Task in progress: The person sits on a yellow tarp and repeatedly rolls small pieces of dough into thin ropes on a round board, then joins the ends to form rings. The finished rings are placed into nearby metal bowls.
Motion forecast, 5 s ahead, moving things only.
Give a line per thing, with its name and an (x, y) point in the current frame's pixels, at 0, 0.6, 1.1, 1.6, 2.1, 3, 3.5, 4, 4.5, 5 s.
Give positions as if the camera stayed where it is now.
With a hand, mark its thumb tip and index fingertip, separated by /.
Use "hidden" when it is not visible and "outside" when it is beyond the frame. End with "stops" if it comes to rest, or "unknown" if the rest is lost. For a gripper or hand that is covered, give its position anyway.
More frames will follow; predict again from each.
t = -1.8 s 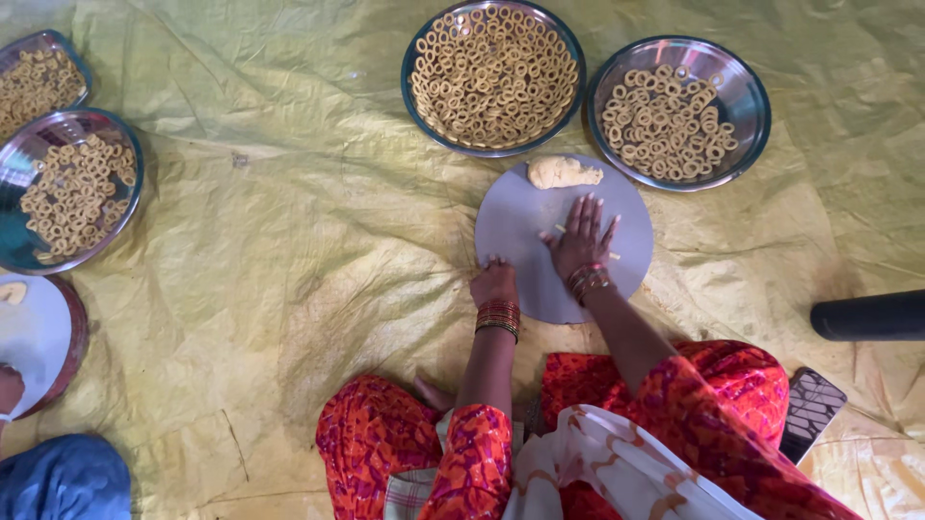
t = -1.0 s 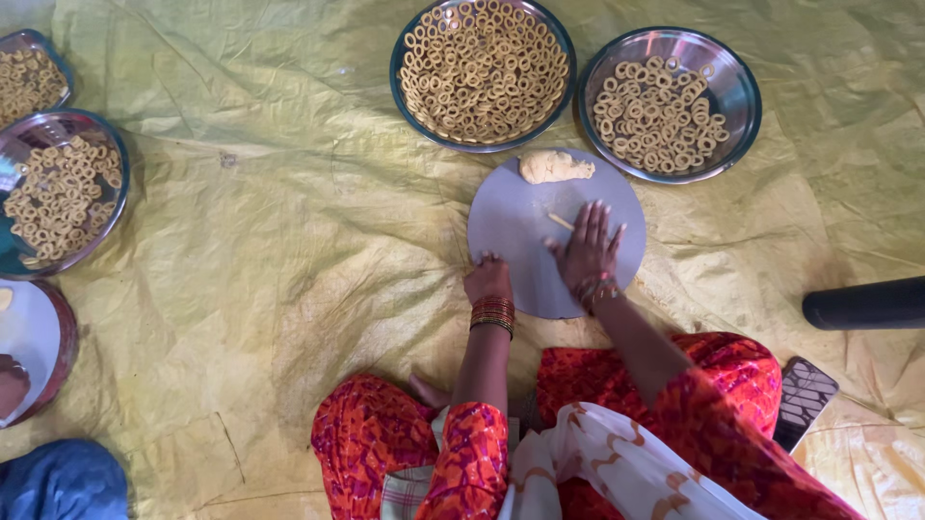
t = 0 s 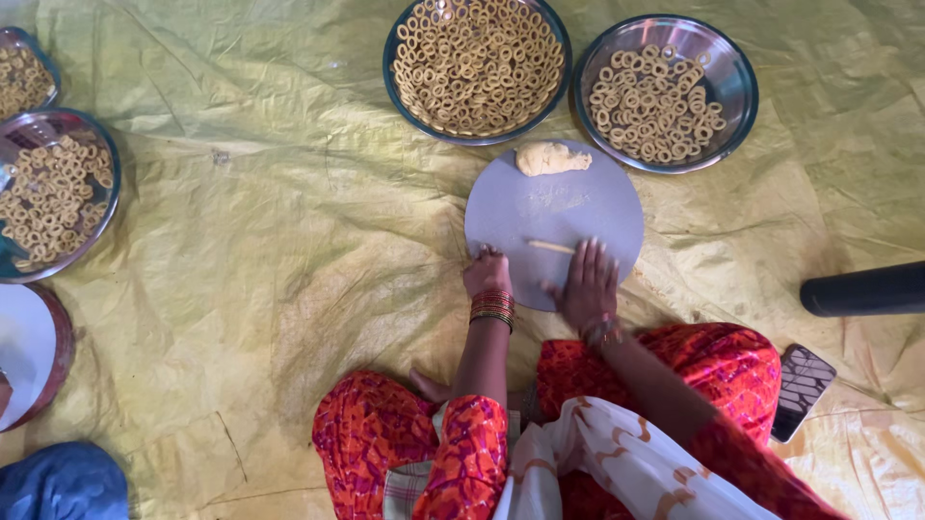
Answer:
thin dough rope: (567, 250) (569, 252) (569, 255) (579, 239) (586, 214) (563, 259) (577, 222) (576, 219) (583, 217) (573, 238)
left hand: (495, 261)/(497, 260) (489, 264)/(491, 259) (489, 261)/(492, 256) (489, 262)/(491, 258) (487, 265)/(487, 260) (491, 262)/(493, 255) (493, 258)/(496, 252) (494, 260)/(493, 253) (504, 281)/(488, 264) (493, 280)/(482, 258)
right hand: (543, 282)/(587, 241) (549, 284)/(587, 242) (551, 297)/(592, 257) (567, 256)/(612, 228) (578, 220)/(628, 193) (524, 296)/(556, 252) (524, 242)/(558, 199) (524, 220)/(559, 186) (520, 213)/(556, 179) (500, 233)/(528, 193)

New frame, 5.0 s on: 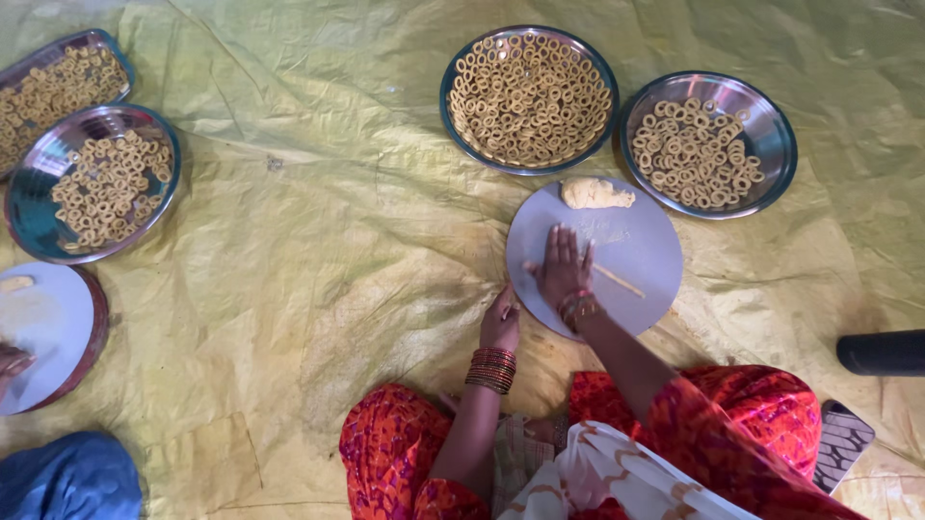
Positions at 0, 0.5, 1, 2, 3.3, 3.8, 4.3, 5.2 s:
thin dough rope: (598, 270) (594, 275) (580, 297) (595, 274) (585, 289) (589, 269) (593, 250) (590, 268)
right hand: (527, 260)/(557, 225) (517, 275)/(547, 237) (515, 321)/(539, 274) (530, 276)/(570, 240) (516, 307)/(546, 265) (519, 291)/(547, 246) (512, 264)/(535, 220) (524, 271)/(551, 230)

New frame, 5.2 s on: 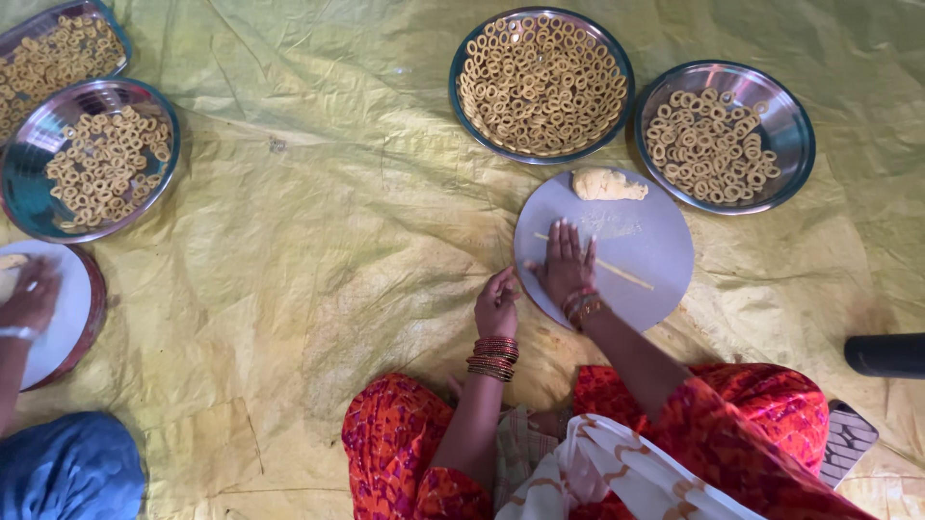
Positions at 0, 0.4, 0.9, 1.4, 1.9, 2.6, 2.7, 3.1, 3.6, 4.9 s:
thin dough rope: (596, 261) (584, 279) (582, 272) (580, 266) (589, 257) (588, 266) (584, 278) (598, 252) (597, 251) (593, 268)
left hand: (509, 287)/(511, 266) (507, 283)/(507, 267) (500, 282)/(493, 263) (504, 286)/(497, 267) (506, 286)/(500, 268) (507, 286)/(504, 272) (508, 286)/(505, 271) (506, 288)/(504, 273) (506, 290)/(504, 276) (527, 264)/(526, 247)
right hand: (528, 261)/(558, 221) (515, 300)/(542, 256) (515, 297)/(536, 247) (508, 288)/(534, 243) (530, 255)/(567, 218) (538, 278)/(571, 240) (532, 309)/(565, 268) (559, 243)/(599, 211) (560, 253)/(595, 220) (570, 286)/(579, 259)

